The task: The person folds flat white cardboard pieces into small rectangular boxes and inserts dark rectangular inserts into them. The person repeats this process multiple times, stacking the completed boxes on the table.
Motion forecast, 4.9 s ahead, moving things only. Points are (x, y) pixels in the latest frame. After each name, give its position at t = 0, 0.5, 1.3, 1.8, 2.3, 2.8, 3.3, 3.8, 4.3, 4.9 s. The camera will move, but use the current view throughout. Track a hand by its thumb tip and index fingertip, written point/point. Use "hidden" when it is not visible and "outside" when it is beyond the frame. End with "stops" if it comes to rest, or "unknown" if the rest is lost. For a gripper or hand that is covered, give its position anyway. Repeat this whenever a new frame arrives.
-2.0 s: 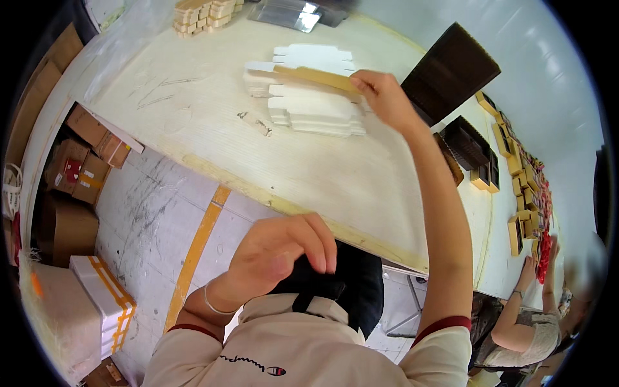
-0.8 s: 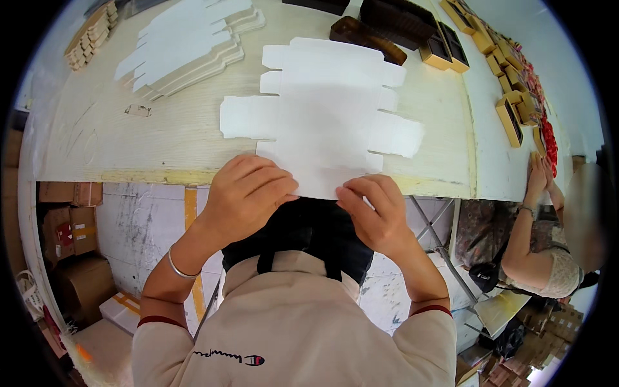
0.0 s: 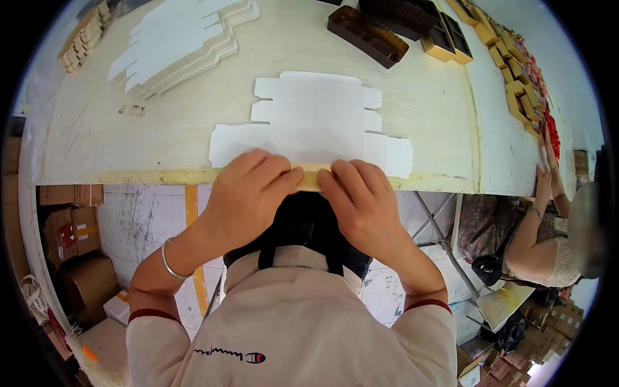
white and gold cardboard box blank: (311, 137) (319, 130) (286, 175) (274, 165) (297, 163) (323, 163) (347, 138) (338, 113) (313, 116) (302, 115)
left hand: (289, 189)/(293, 173) (291, 160)/(286, 145) (282, 140)/(307, 114) (241, 171)/(245, 157) (261, 194)/(258, 177) (266, 229)/(305, 164) (313, 197)/(322, 166) (334, 180)/(336, 160) (315, 173)/(315, 157) (304, 166)/(294, 140)
right hand: (333, 194)/(327, 176) (352, 173)/(363, 170) (317, 223)/(314, 210) (280, 208)/(268, 190) (356, 178)/(361, 165) (328, 212)/(335, 188) (330, 207)/(348, 187) (342, 184)/(346, 164) (344, 187)/(328, 150) (315, 162)/(317, 134)

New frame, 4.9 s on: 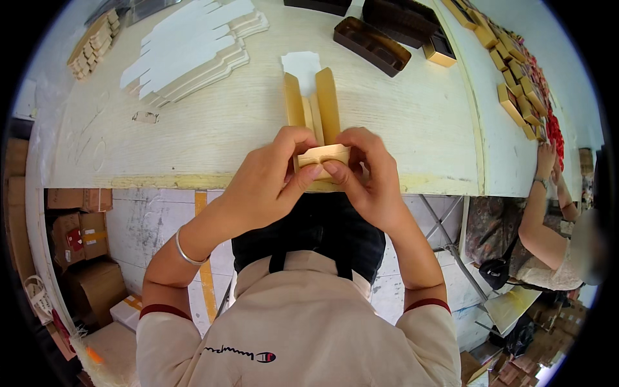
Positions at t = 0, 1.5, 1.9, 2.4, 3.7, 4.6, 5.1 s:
white and gold cardboard box blank: (314, 124) (315, 126) (325, 129) (311, 157) (312, 143) (298, 131) (292, 124)
left hand: (316, 170)/(307, 146) (304, 172)/(303, 167) (308, 172)/(304, 167) (286, 194)/(272, 121) (299, 199)/(297, 186) (298, 181)/(305, 152) (294, 175)/(299, 164)
right hand: (327, 167)/(328, 141) (333, 180)/(325, 172) (322, 187)/(322, 177) (309, 198)/(308, 187) (331, 186)/(341, 181) (319, 180)/(326, 162) (320, 181)/(303, 162)

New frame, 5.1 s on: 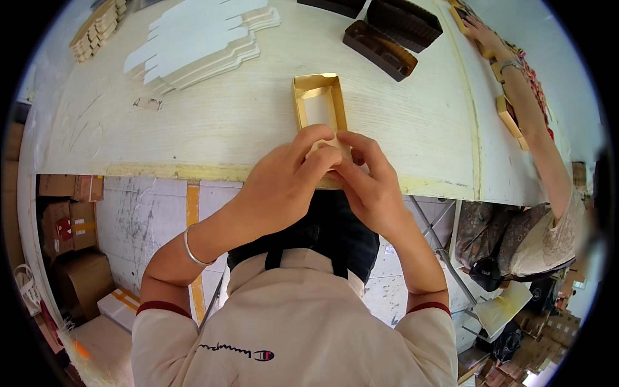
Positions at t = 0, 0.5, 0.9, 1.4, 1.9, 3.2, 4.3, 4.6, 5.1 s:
white and gold cardboard box blank: (321, 116) (328, 120) (328, 140) (336, 144) (330, 139) (366, 179) (321, 168) stops
dark brown plastic insert: (380, 50) (380, 50) (380, 50) (380, 50) (380, 50) (372, 153) (338, 148) (336, 154) (333, 147)
left hand: (321, 167)/(328, 155) (338, 164)/(334, 163) (333, 199)/(310, 173) (330, 188)/(332, 165) (312, 172)/(316, 118) (341, 184)/(372, 124) (326, 179)/(370, 126) (323, 186)/(368, 133) (337, 177)/(367, 112)
right hand: (342, 176)/(329, 155) (356, 171)/(356, 162) (365, 162)/(362, 137) (357, 103)/(364, 105) (371, 116)/(374, 118) (408, 131)/(417, 130) (371, 196)/(372, 172) (376, 195)/(371, 171) (379, 197)/(379, 150)

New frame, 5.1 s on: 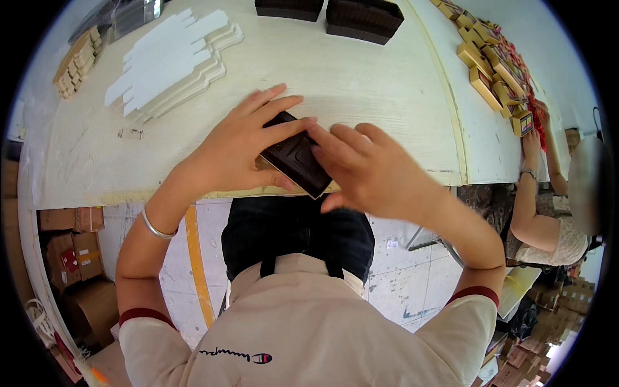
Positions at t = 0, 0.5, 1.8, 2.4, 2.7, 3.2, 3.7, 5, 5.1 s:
white and gold cardboard box blank: (288, 176) (339, 138) (465, 105) stops
dark brown plastic insert: (298, 155) (341, 131) (472, 101) stops
white and gold cardboard box blank: (165, 61) (165, 61) (165, 61) (166, 50) (166, 48) (305, 138) (313, 125) (316, 151) (299, 162)
left hand: (287, 188)/(307, 120) (342, 201)/(327, 107) (118, 98)/(116, 74) (122, 106)/(121, 74) (118, 99)/(120, 72) (295, 206)/(303, 193) (328, 163)/(326, 153) (292, 141)/(291, 97) (275, 134)/(289, 87)
right hand: (329, 202)/(323, 156) (385, 163)/(385, 130) outside outside outside (415, 11)/(419, 9) (423, 128)/(432, 98) (279, 212)/(290, 193) (314, 245)/(306, 196)

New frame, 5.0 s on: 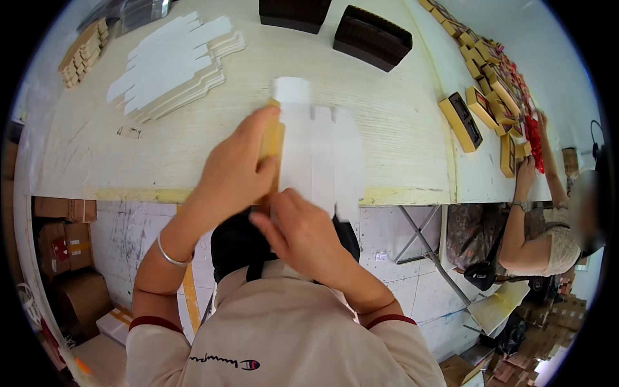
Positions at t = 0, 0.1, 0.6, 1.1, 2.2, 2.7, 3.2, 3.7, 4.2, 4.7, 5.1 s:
white and gold cardboard box blank: (305, 163) (287, 175) (290, 184) (305, 174) (311, 155) (322, 162) (326, 151) (329, 142) (342, 132) (334, 137) (338, 163)
left hand: (274, 158)/(275, 115) (259, 150)/(273, 106) (285, 156)/(300, 147) (277, 210)/(277, 184) (299, 199)/(283, 184) (285, 215)/(299, 184) (320, 196)/(315, 186) (325, 171)/(331, 164) (342, 170)/(343, 144) (326, 178)/(322, 173) (297, 194)/(295, 184)
right hand: (258, 224)/(269, 206) (289, 256)/(282, 211) (305, 207)/(302, 191) (307, 204)/(303, 193) (313, 205)/(303, 172) (318, 211)/(336, 198) (331, 200)/(329, 184) (342, 198)/(339, 183) (344, 173)/(348, 148) (338, 183)/(335, 171) (370, 180)/(371, 163)

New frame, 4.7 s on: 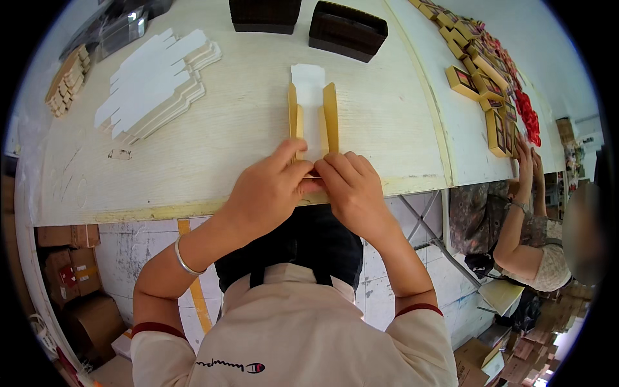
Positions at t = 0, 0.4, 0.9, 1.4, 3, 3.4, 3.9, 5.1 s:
white and gold cardboard box blank: (312, 134) (318, 160) (277, 187) (263, 192) (262, 158) (272, 165) (241, 145) (227, 248)
dark brown plastic insert: (350, 23) (350, 23) (350, 23) (350, 23) (350, 23) (347, 18) outside (271, 155)
left hand: (309, 177)/(304, 172) (279, 196)/(277, 186) (241, 201)/(255, 190) (242, 243)/(247, 222) (260, 213)/(249, 202) (262, 207)/(254, 169) (234, 180)/(214, 116) (212, 241)/(203, 197)
right hand: (323, 180)/(317, 168) (354, 174)/(353, 157) (334, 206)/(306, 186) (297, 232)/(284, 210) (277, 209)/(265, 194) (368, 31)/(370, 23) outside (257, 253)/(245, 206)

